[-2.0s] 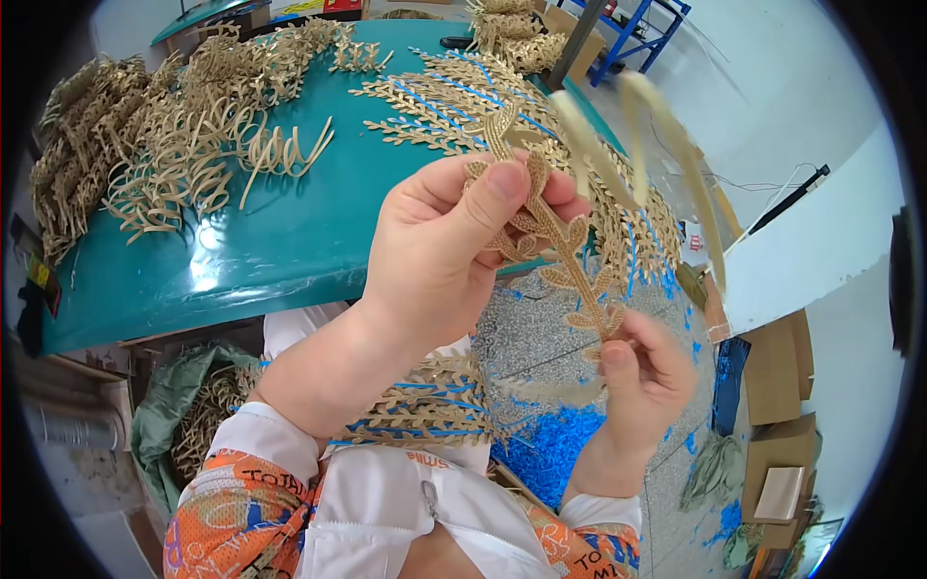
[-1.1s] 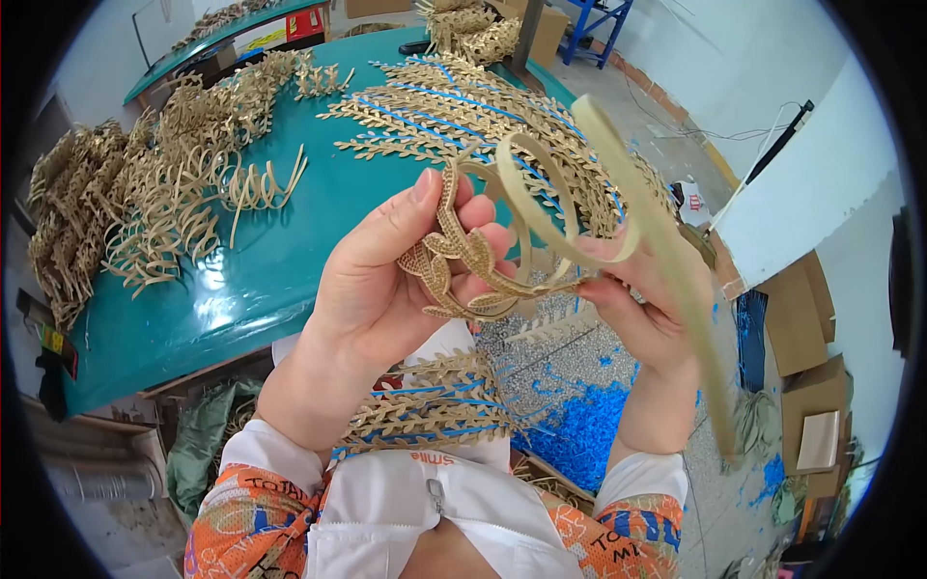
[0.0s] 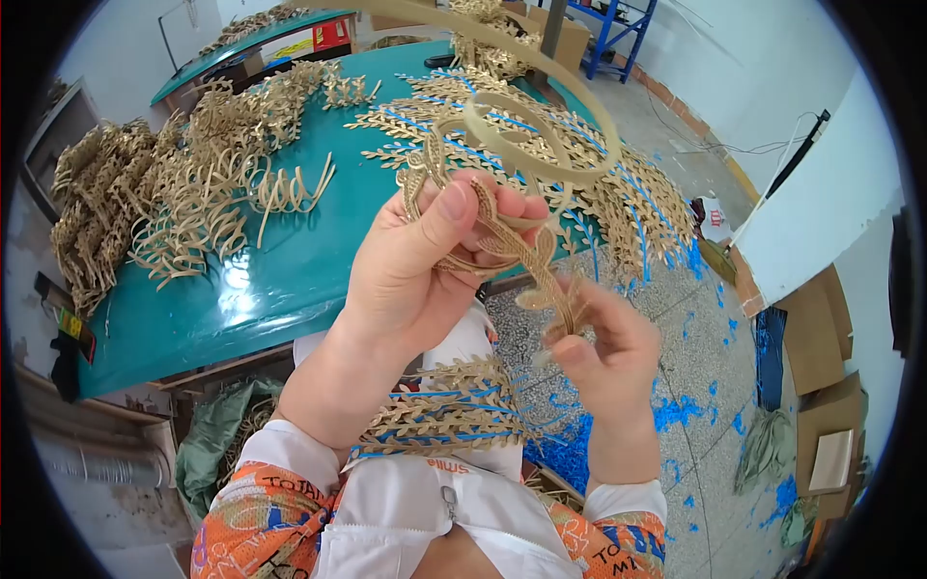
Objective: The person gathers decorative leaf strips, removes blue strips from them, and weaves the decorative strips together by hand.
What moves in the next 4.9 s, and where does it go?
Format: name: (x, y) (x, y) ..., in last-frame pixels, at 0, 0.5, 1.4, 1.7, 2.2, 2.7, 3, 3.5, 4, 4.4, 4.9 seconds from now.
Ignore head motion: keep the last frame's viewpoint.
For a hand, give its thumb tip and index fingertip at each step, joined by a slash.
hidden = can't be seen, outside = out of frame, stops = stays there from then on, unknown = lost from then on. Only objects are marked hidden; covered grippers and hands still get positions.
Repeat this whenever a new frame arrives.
gold leaf strip on a coiled band: (507, 210) (501, 235) (521, 276) (522, 233) (552, 251) (517, 269) (516, 281) (504, 304) (483, 321) (481, 310) (486, 314)
left hand: (434, 187)/(482, 180) (399, 200)/(455, 207) (417, 228)/(458, 250) (407, 150)/(498, 199) (541, 324)/(565, 271) (492, 322)/(502, 291) (482, 341)/(496, 314) (456, 354)/(468, 325) (424, 364)/(435, 337) (435, 347)/(446, 320) (421, 362)/(435, 340)
right hand: (560, 339)/(577, 285) (611, 326)/(629, 291) (595, 310)/(591, 277) (597, 281)/(601, 269) (561, 312)/(566, 298) (586, 426)/(599, 411) (629, 313)/(555, 286) (605, 325)/(629, 291) (616, 341)/(650, 289) (610, 374)/(630, 306) (586, 281)/(615, 227)

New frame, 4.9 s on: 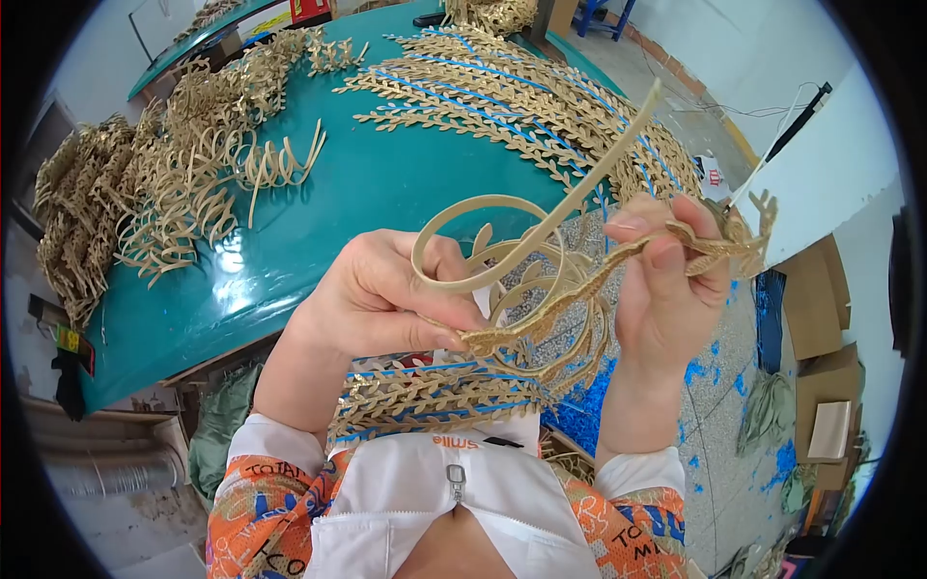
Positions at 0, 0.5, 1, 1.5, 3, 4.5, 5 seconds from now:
gold leaf strip on a coiled band: (536, 297) (541, 307) (530, 318) (519, 210) (447, 286) (462, 272) (471, 276)
left hand: (456, 352)/(473, 327) (450, 359)/(473, 348) (437, 348)/(456, 351) (486, 276)/(488, 221) (405, 343)/(413, 326) (450, 305)/(450, 278) (445, 332)/(445, 298)
right hand: (646, 258)/(678, 199) (592, 253)/(600, 193) (571, 276)/(553, 224) (515, 248)/(532, 203) (557, 212)/(530, 154) (484, 256)/(507, 175) (479, 253)/(481, 193)

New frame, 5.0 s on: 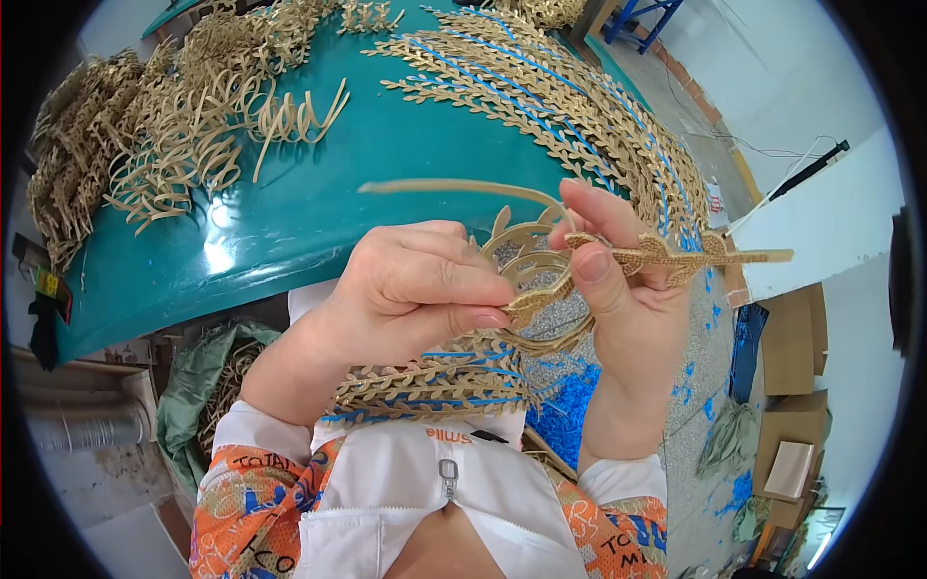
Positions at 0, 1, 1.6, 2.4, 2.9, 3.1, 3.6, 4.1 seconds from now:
gold leaf strip on a coiled band: (543, 282) (543, 286) (557, 299) (557, 296) (510, 283) (493, 278) (413, 273) (277, 176)
left hand: (499, 335)/(507, 300) (500, 304)/(519, 279) (510, 320)/(522, 296) (498, 345)/(516, 326) (452, 327)/(469, 317) (436, 322)/(451, 312) (382, 313)/(386, 301) (244, 126)/(261, 121)
right hand: (562, 262)/(568, 197) (671, 334)/(656, 255) (689, 332)/(675, 272) (605, 262)/(599, 210) (532, 288)/(579, 172) (513, 291)/(592, 145) (503, 177)/(476, 227) (512, 94)/(452, 111)

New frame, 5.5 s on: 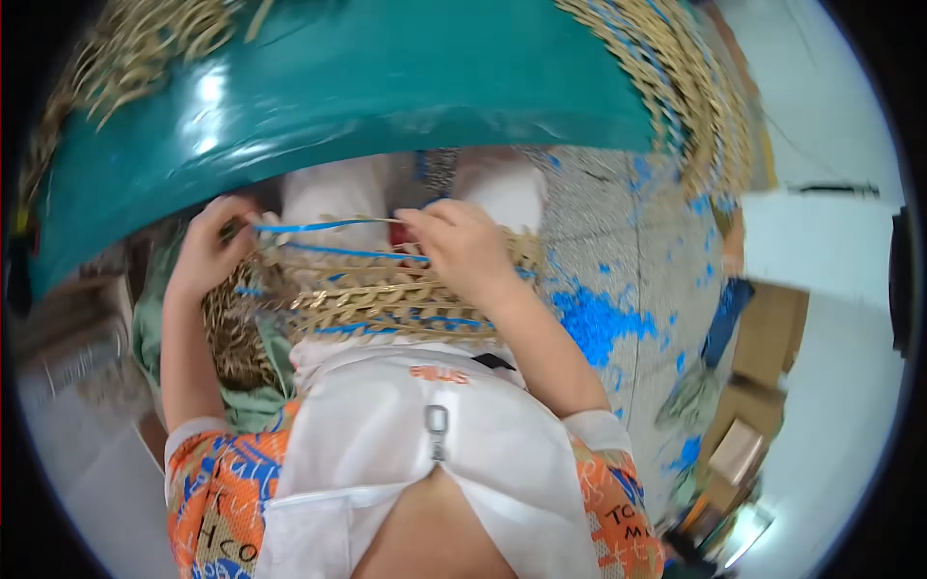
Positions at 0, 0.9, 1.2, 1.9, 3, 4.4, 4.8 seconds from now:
long gold leaf strip: (340, 226) (663, 183) (791, 191) (874, 386) (809, 266) (660, 181) (665, 177)
blue backing strip: (311, 226) (664, 182) (772, 145) hidden hidden (698, 270) (666, 278)
left hand: (242, 231)/(247, 211) (622, 134)/(648, 97) (716, 126)/(689, 127) unknown
right hand: (426, 228)/(418, 214) (685, 244)/(686, 220) (832, 300)/(833, 277) unknown

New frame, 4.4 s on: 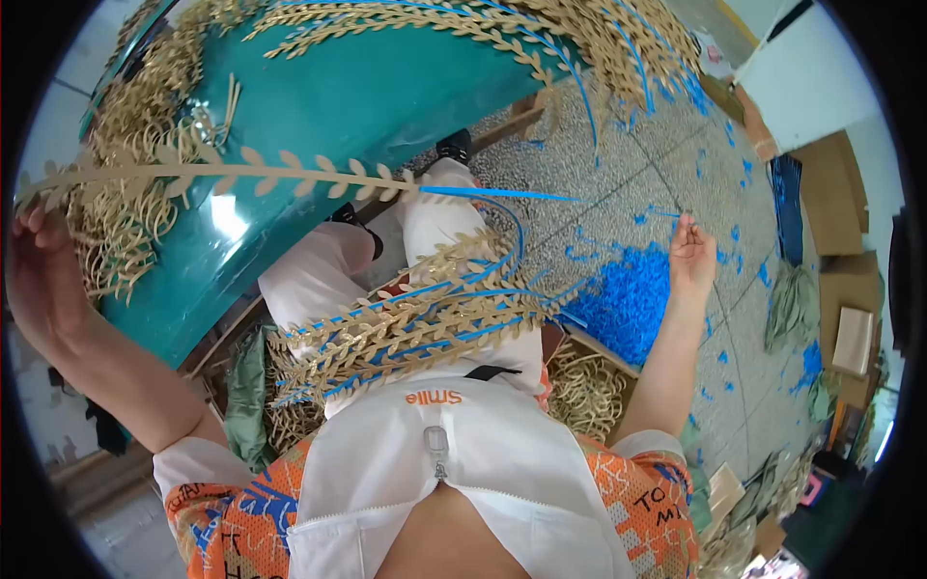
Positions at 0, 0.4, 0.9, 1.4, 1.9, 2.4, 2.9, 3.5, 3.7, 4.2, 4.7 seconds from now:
long gold leaf strip: (304, 175) (417, 127) (483, 83) (649, 119) (738, 198) (719, 146) (296, 189) (333, 232) (345, 255) (337, 261) (222, 225)
blue backing strip: (500, 193) (558, 213) (556, 172) (579, 192) (627, 183) (678, 175) (461, 206) (544, 220) (590, 235) hidden hidden
right hand: (699, 226)/(693, 223) (576, 248)/(575, 249) (496, 197)/(502, 182) (605, 154)/(606, 155) (709, 182)/(707, 179) (662, 201)/(663, 198) (493, 219)/(495, 207) (606, 214)/(608, 215) (658, 239)/(659, 247) (711, 295)/(710, 298) (438, 161)/(439, 99)

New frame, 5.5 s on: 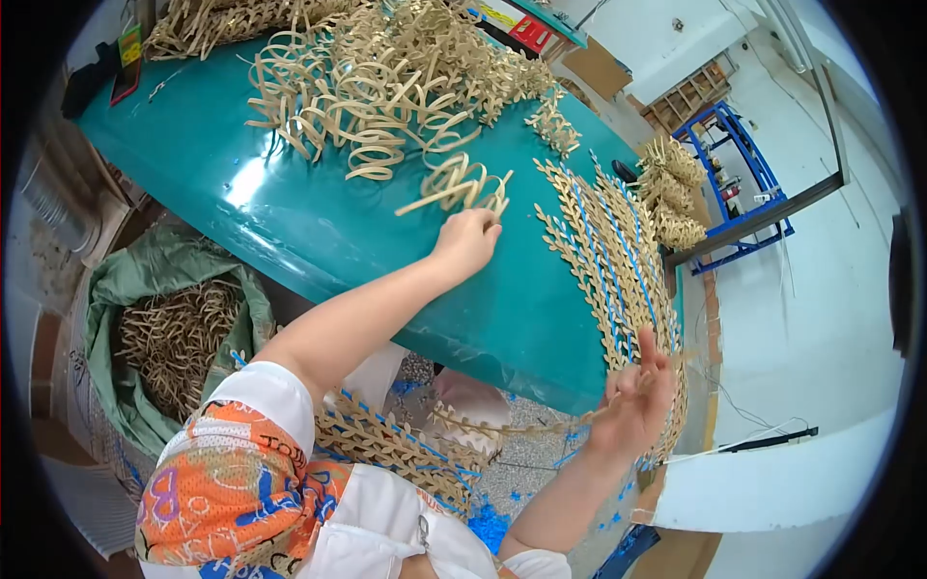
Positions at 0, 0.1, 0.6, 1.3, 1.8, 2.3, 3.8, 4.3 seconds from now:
long gold leaf strip: (529, 428) (542, 399) (483, 345) (476, 349) (494, 330) (494, 327) (519, 344) (517, 348)
curled tan spiral band: (463, 185) (474, 196) (473, 218) (479, 230) (487, 218) (496, 228) (557, 250) (550, 245)
left hand: (498, 228)/(494, 228) (504, 242)/(501, 240) (505, 295)/(507, 291) (472, 212)/(481, 207) (470, 177)/(466, 174) (471, 229)/(483, 195) (532, 227)/(535, 220) (511, 203)/(508, 193)
right hand: (666, 373)/(661, 349) (635, 327)/(629, 310) (519, 256)/(527, 254) (488, 249)/(495, 249) (525, 251)/(534, 255) (531, 252)/(539, 254) (591, 292)/(598, 298) (585, 294)/(592, 299)

